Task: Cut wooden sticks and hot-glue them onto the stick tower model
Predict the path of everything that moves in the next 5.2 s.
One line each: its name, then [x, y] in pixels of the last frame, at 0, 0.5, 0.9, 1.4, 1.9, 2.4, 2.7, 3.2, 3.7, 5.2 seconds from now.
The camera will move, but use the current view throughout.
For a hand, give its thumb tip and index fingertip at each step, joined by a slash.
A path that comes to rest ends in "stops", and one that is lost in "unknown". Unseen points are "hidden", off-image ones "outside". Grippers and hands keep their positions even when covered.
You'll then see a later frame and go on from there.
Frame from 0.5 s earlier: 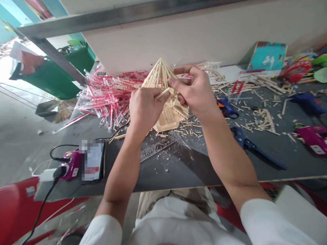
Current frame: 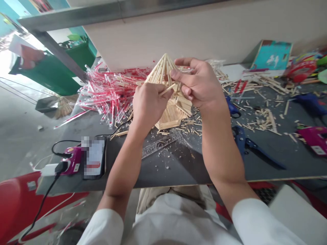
bunch of short wooden sticks: [168, 90] [168, 90] [167, 89] [161, 91] [167, 93] [165, 92] [166, 92] [151, 90] [168, 97] hidden
left hand: [171, 91]/[168, 98] [170, 91]/[169, 96] [170, 92]/[167, 102] [164, 94]/[163, 99] [169, 94]/[165, 101] [166, 94]/[159, 106] [166, 95]/[162, 105] [160, 90]/[160, 88] [173, 99]/[176, 104] [177, 108]/[175, 120]
right hand: [165, 67]/[174, 65] [166, 61]/[173, 64] [168, 70]/[172, 65] [180, 94]/[177, 88] unknown

